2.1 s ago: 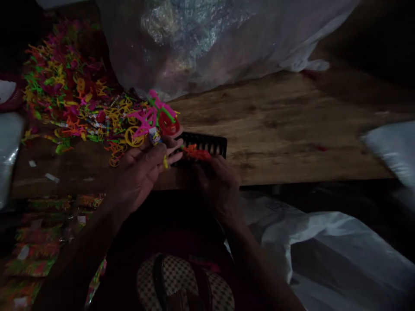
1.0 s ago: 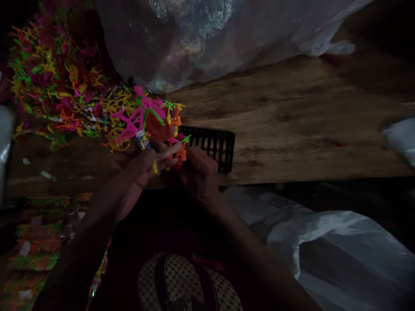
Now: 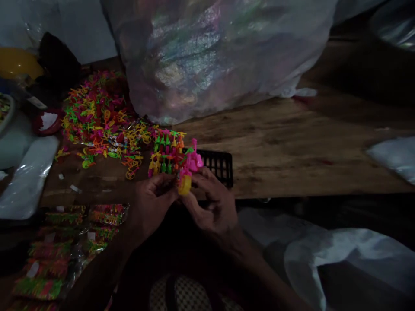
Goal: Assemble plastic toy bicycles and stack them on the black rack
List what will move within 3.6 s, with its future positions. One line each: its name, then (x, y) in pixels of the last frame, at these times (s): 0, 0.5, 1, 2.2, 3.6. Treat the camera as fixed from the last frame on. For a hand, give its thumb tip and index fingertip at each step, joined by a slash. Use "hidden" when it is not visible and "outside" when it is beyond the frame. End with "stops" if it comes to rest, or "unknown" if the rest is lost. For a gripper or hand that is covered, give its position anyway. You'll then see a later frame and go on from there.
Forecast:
pink toy bicycle with yellow and red wheels: (189, 168) (251, 139) (244, 143) (186, 145) (181, 142)
black slotted plastic rack: (200, 167) (200, 167) (200, 167) (195, 164) (190, 163)
left hand: (193, 187)/(186, 182) (185, 165)/(189, 158) (183, 156)/(192, 141) (178, 136)/(184, 131) (181, 122)/(183, 117)
right hand: (180, 186)/(176, 178) (228, 151)/(222, 159) (222, 153)/(222, 161) (185, 151)/(181, 151) (191, 171)/(187, 173)

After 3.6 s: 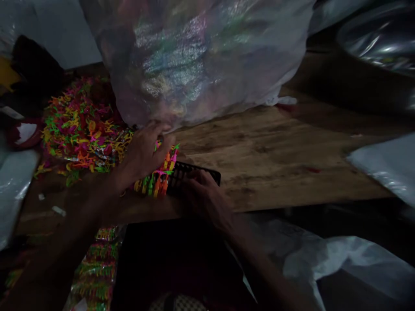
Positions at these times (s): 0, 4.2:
black slotted plastic rack: (184, 178) (177, 191)
left hand: (172, 138)/(174, 131) (70, 188)/(82, 182)
right hand: (184, 187)/(180, 189) (134, 230)/(120, 217)

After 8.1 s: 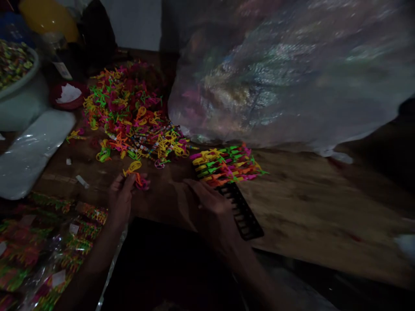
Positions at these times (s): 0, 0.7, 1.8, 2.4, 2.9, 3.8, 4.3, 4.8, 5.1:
orange toy bicycle with yellow and pink wheels: (136, 175) (138, 169) hidden (135, 167) stops
all-yellow toy bicycle: (171, 143) (177, 178) (250, 202) (265, 214) (293, 268) outside outside hidden hidden
yellow toy bicycle with pink fork and red wheel: hidden hidden hidden (167, 173) (207, 212) (244, 241) (264, 258) (268, 253) (232, 227)
small wrapped candy stick: hidden hidden hidden hidden hidden outside outside outside (263, 260)
left hand: (136, 173)/(136, 174) (138, 171)/(134, 170) (149, 152)/(147, 141) (174, 189)/(168, 183) (225, 245)/(214, 230) (278, 279)/(238, 261) (300, 310)/(268, 283) (285, 271)/(263, 261) (250, 244)/(234, 236)
right hand: (190, 189)/(181, 180) (187, 196)/(186, 191) (236, 216)/(232, 210) (248, 225)/(243, 218) (277, 277)/(262, 262) outside outside outside (262, 268)/(258, 260)

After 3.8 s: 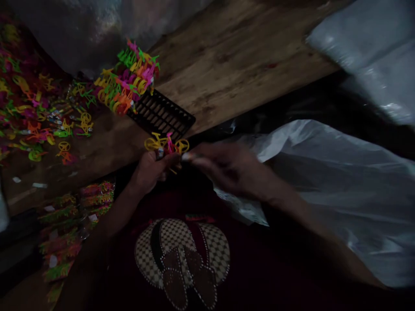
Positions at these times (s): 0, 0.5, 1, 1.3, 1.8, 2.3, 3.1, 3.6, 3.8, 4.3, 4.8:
all-yellow toy bicycle: (178, 151) (237, 158) hidden hidden hidden hidden hidden hidden hidden hidden hidden
yellow toy bicycle with pink fork and red wheel: (161, 144) (183, 146) (173, 140) (139, 141) (151, 142) (176, 124) (162, 103) (149, 117) (144, 117) (141, 120) (141, 116)
small wrapped candy stick: (187, 156) (257, 141) (232, 151) (176, 147) (173, 158) hidden hidden (158, 131) (156, 130) (154, 135) (145, 139)
left hand: (182, 152)/(172, 160) (205, 161)/(195, 159) (178, 144)/(180, 148) (150, 144)/(154, 146) (160, 146)/(156, 148) (133, 151)/(121, 129) (119, 87)/(109, 74) (119, 89)/(119, 71) (118, 90)/(118, 71) (120, 92)/(119, 72) (142, 109)/(124, 71)
right hand: (201, 164)/(194, 174) (247, 148)/(253, 162) (219, 157)/(210, 161) (175, 153)/(176, 150) (158, 160)/(157, 158) (163, 135)/(162, 136) (153, 116)/(149, 117) (147, 125)/(144, 128) (148, 125)/(142, 127) (147, 127)/(144, 129) (143, 126)/(143, 129)

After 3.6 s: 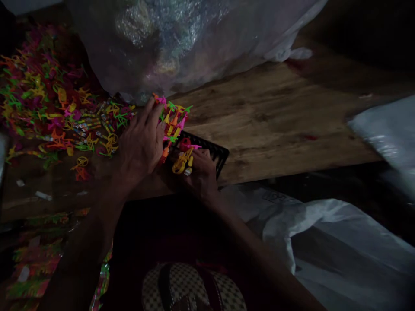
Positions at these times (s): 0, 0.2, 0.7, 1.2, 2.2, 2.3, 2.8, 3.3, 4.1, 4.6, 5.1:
yellow toy bicycle with pink fork and red wheel: (184, 157) (180, 157) (175, 157) (173, 153) (172, 160) stops
yellow toy bicycle with green fork and pink wheel: hidden hidden hidden hidden (104, 146) (104, 146) (108, 147) (89, 181) (152, 209) (162, 209) (176, 214)
small wrapped candy stick: (188, 171) (186, 170) (182, 173) (174, 179) (154, 195) (140, 196) (121, 176) (129, 187) (161, 205) (168, 205) (178, 210)
left hand: (163, 124)/(166, 105) (161, 125)/(165, 105) (162, 126)/(165, 105) (180, 148)/(173, 108) (108, 151)/(98, 141) (111, 155)/(101, 142) (115, 155)/(112, 148) (101, 176)/(108, 171) (157, 208)/(159, 204) (169, 211)/(166, 207) (181, 214)/(176, 210)
right hand: (177, 162)/(172, 163) (179, 163)/(171, 161) (176, 163)/(171, 164) (172, 161)/(170, 162) (147, 208)/(145, 202) (134, 205)/(134, 202) (122, 182)/(116, 182) (132, 193)/(128, 187) (164, 203)/(162, 203) (172, 204)/(171, 207) (184, 209)/(183, 214)

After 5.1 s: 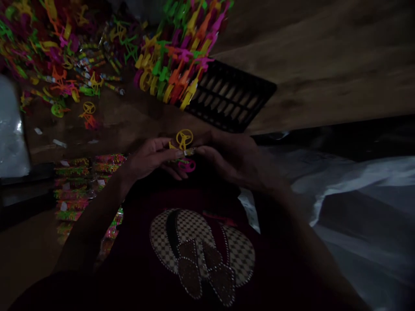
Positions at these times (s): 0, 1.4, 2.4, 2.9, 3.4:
yellow toy bicycle with green fork and pink wheel: (185, 151) (254, 73) (211, 35) (217, 39) (217, 40)
left hand: (191, 155)/(186, 155) (182, 76)/(191, 47) (193, 30)/outside outside (68, 92)/(71, 83)
right hand: (196, 150)/(193, 156) (234, 104)/(233, 98) (209, 60)/(200, 56) (202, 69)/(203, 72) unknown

